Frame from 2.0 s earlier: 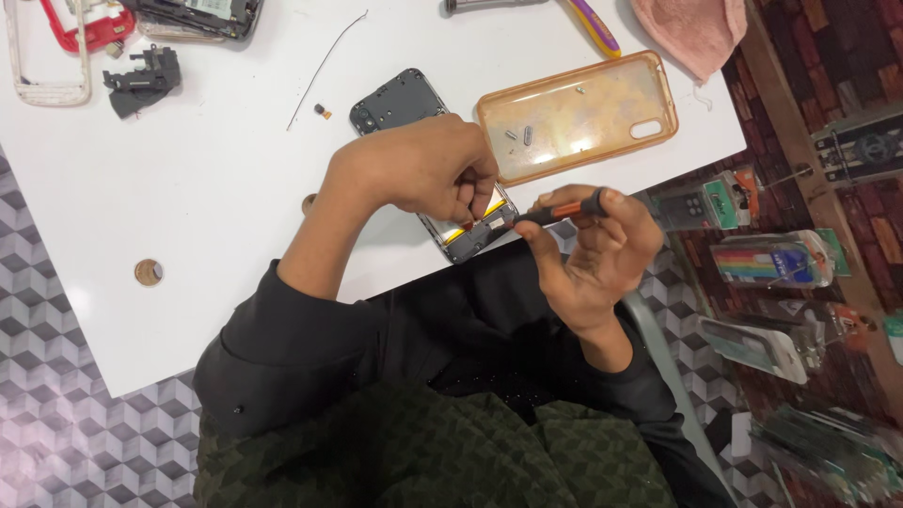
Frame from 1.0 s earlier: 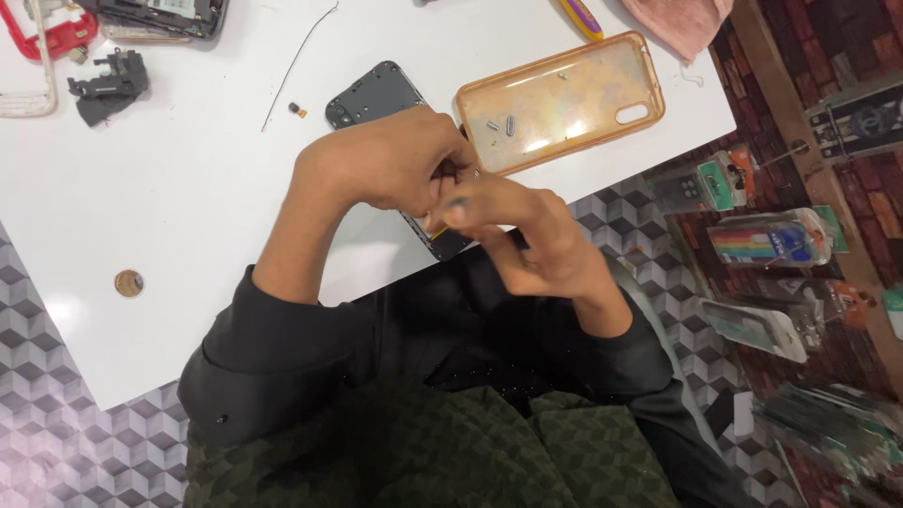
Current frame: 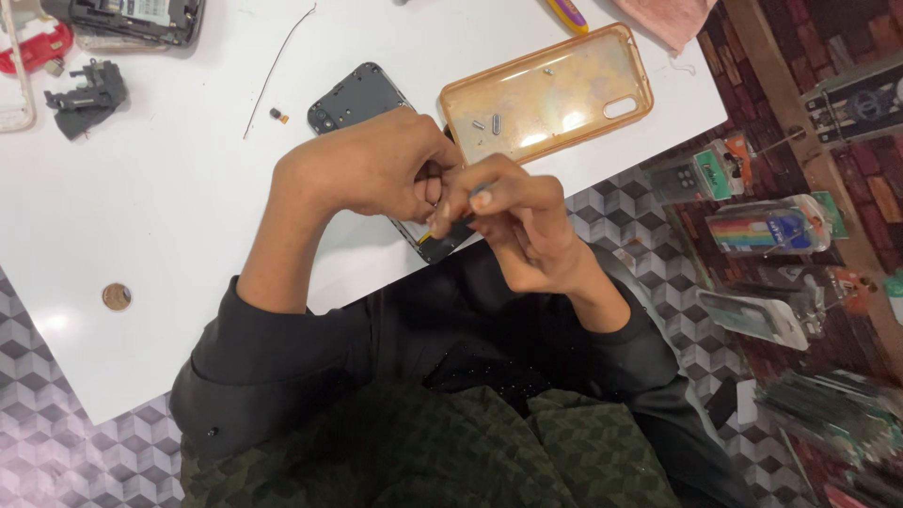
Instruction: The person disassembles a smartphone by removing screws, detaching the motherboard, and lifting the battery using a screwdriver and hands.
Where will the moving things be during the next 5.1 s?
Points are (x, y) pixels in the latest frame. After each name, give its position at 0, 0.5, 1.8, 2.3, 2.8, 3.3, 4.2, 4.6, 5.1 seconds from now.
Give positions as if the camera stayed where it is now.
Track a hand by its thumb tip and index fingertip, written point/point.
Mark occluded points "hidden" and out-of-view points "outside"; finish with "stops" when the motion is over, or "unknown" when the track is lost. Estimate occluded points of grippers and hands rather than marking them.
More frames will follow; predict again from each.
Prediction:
black and orange screwdriver: (470, 206) (478, 212) (485, 218) (493, 247) (470, 252) (440, 269) (450, 258) (458, 247) (458, 235)
left hand: (424, 198)/(435, 199) (431, 219)/(434, 208) (443, 229)/(444, 211) (440, 227)/(443, 211) (439, 228)/(442, 210) (432, 223)/(437, 204) (432, 224)/(438, 206) (422, 231)/(437, 206) (416, 220)/(432, 205)
right hand: (462, 229)/(480, 199) (464, 249)/(502, 199) (485, 233)/(526, 199) (476, 258)/(538, 229) (452, 270)/(495, 242) (441, 276)/(447, 271) (448, 271)/(461, 259) (448, 267)/(468, 245) (459, 260)/(481, 228)

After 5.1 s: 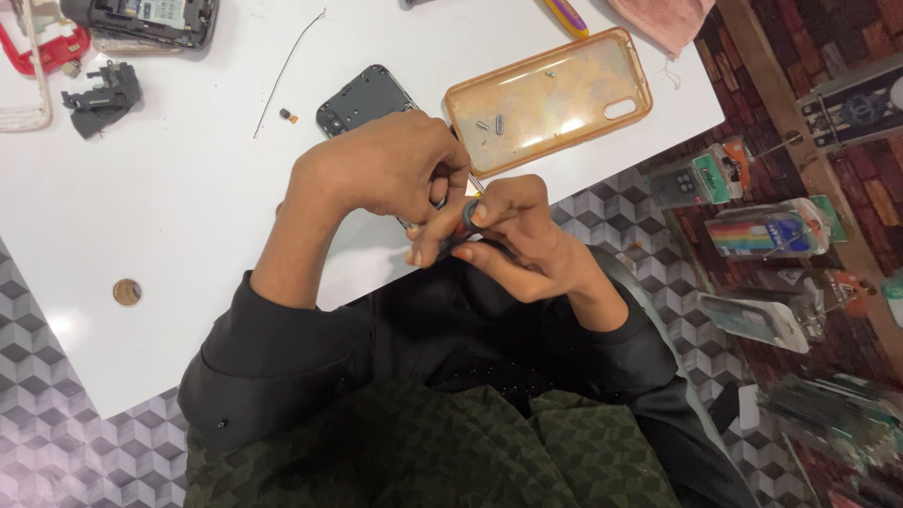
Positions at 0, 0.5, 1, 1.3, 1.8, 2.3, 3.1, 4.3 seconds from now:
black and orange screwdriver: (463, 229) (466, 226) (461, 226) (452, 229) (441, 227) (446, 225) (418, 244) (421, 250)
left hand: (420, 215)/(436, 200) (420, 211)/(440, 204) (429, 189)/(447, 201) (443, 198)/(451, 197) (438, 198)/(442, 197) (436, 186)/(449, 194) (441, 217)/(441, 204) (436, 209)/(440, 206)
right hand: (463, 256)/(487, 221) (459, 260)/(447, 245) (441, 263)/(443, 244) (448, 256)/(448, 242) (450, 257)/(445, 245) (457, 264)/(445, 242) (453, 256)/(452, 248) (434, 242)/(458, 251)

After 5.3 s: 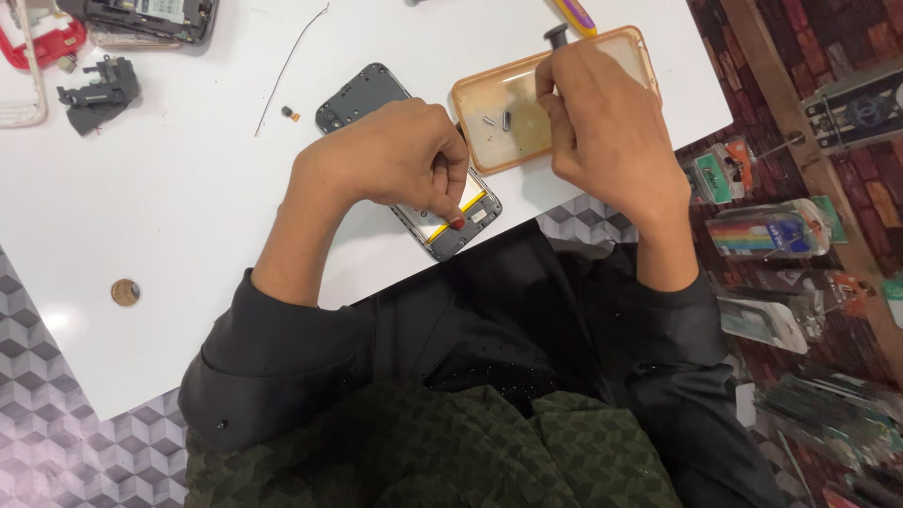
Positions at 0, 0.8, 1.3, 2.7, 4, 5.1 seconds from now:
black and orange screwdriver: (563, 56) (521, 200) (502, 227) (495, 262) (547, 241) (625, 48)
black plastic speaker module: (464, 230) (464, 230) (464, 230) (463, 239) (488, 221) (558, 90)
left hand: (443, 219)/(438, 205) (440, 212)/(437, 199) (437, 211)/(434, 198) (443, 215)/(442, 201) (450, 215)/(443, 202) (471, 153)/(463, 148)
right hand: (558, 97)/(556, 86) (484, 248)/(475, 203) (490, 233)/(505, 234) (495, 240)/(469, 215) (516, 207)/(508, 202) (570, 102)/(575, 66)

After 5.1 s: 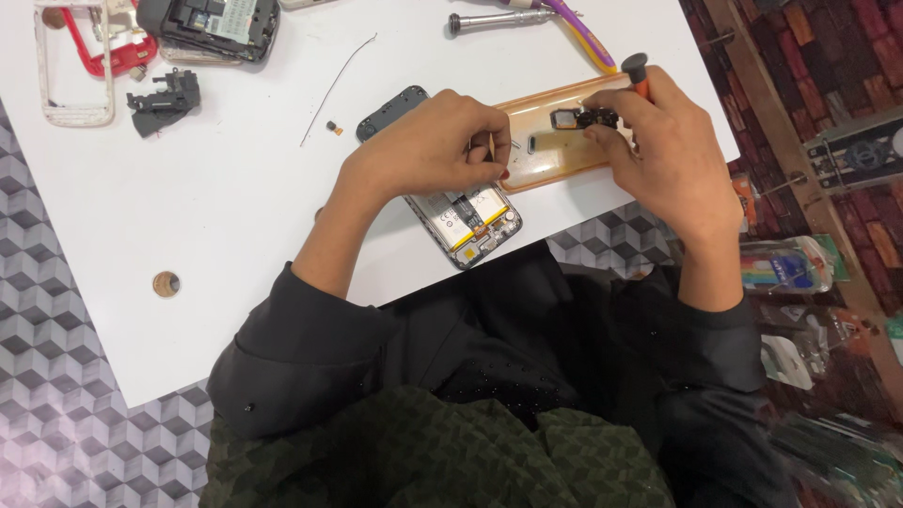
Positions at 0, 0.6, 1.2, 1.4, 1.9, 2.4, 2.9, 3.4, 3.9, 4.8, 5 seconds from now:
opened smartphone: (439, 178) (439, 178) (439, 178) (439, 178) (439, 178) (439, 178) (439, 178) (439, 178) (439, 178) (412, 193) (406, 192)
black and orange screwdriver: (641, 87) (612, 119) (640, 106) (662, 90) (632, 83) (623, 88) (663, 76) (669, 82) (655, 78) (427, 307) (417, 303)
black plastic speaker module: (583, 119) (542, 116) (548, 94) (530, 65) (564, 129) (570, 121) (593, 96) (532, 50) (464, 55) (474, 73) (474, 73)
small circuit board: hidden hidden (567, 115) (584, 87) hidden hidden hidden (592, 105) (588, 107) (600, 106) (600, 106)
left hand: (495, 174)/(488, 169) (526, 125)/(534, 97) (521, 111)/(533, 82) (498, 80)/(506, 54) (530, 141)/(534, 123) (522, 125)/(521, 111) (518, 124)/(546, 91) (482, 52)/(485, 38) (423, 68)/(411, 53) (404, 134)/(386, 93) (414, 137)/(393, 84)
right hand: (589, 133)/(594, 101) (551, 134)/(561, 100) (568, 117)/(577, 108) (586, 95)/(592, 81) (592, 124)/(585, 92) (574, 125)/(570, 98) (601, 104)/(599, 86) (591, 103)/(601, 93) (589, 100)/(594, 98) (411, 333)/(406, 290) (413, 330)/(386, 277)

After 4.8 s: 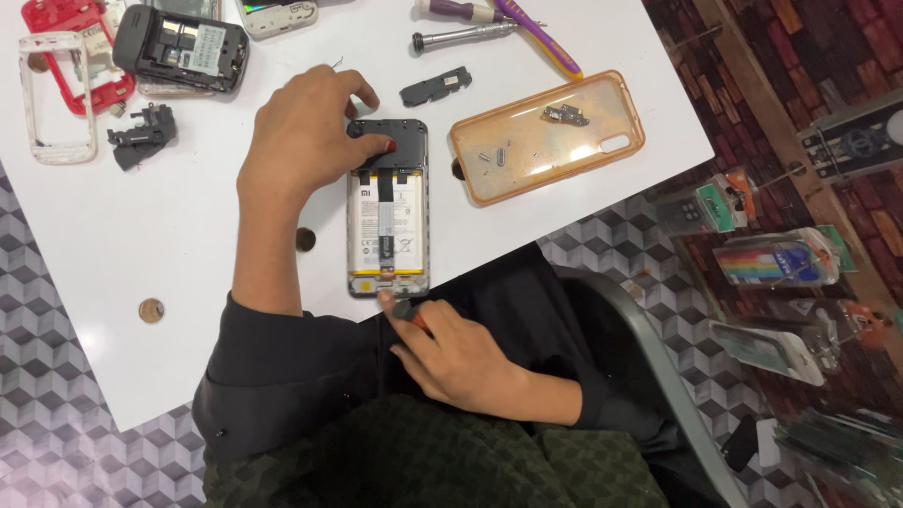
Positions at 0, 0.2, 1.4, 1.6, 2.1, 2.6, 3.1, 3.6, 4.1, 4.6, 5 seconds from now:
opened smartphone: (388, 207) (382, 206) (399, 237) (407, 236) (404, 236) (405, 238) (402, 236) (400, 236) stops
black and orange screwdriver: (416, 319) (406, 315) (585, 193) (584, 188) (524, 207) (476, 213) (456, 219) (470, 225) (469, 232) (467, 207) (466, 226)
left hand: (386, 147)/(365, 108) (396, 149)/(372, 98) (448, 241)/(476, 115) (459, 241)/(484, 134) (439, 223)/(472, 166) (442, 222)/(469, 174) (437, 214)/(461, 165) (439, 212)/(454, 155) (434, 217)/(457, 155) (433, 217)/(467, 164) (434, 222)/(468, 166)
right hand: (403, 345)/(393, 303) (405, 342)/(373, 291) (563, 212)/(545, 169) (579, 234)/(560, 176) (522, 213)/(545, 176) (473, 228)/(505, 194) (452, 243)/(462, 200) (474, 267)/(488, 216) (476, 253)/(481, 225) (467, 235)/(479, 193) (470, 257)/(481, 223)

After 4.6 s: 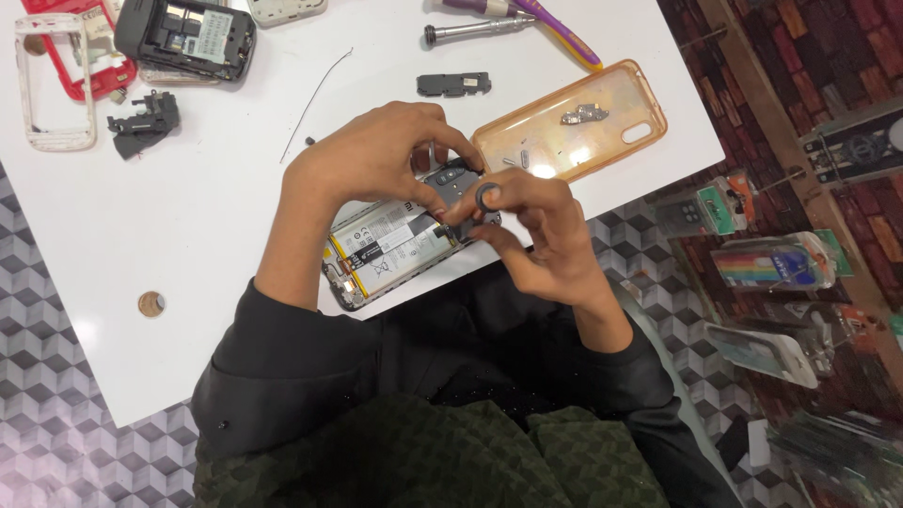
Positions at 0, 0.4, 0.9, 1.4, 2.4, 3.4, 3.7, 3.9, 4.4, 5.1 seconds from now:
black and orange screwdriver: (478, 209) (477, 227) (501, 216) (492, 216) (493, 226) (503, 190) (495, 182) (488, 179) (478, 197) (482, 186)
left hand: (440, 216)/(474, 164) (441, 222)/(476, 166) (442, 224)/(478, 167) (442, 224)/(475, 165) (438, 238)/(469, 166) (435, 240)/(452, 178) (441, 241)/(457, 177) (439, 239)/(457, 178) (433, 236)/(458, 176) (445, 217)/(463, 180)
right hand: (476, 236)/(492, 195) (478, 258)/(494, 226) (503, 229)/(544, 185) (489, 232)/(526, 186) (490, 242)/(531, 204) (489, 212)/(545, 166) (477, 209)/(522, 159) (473, 209)/(502, 163) (487, 216)/(499, 188) (479, 199)/(502, 176)

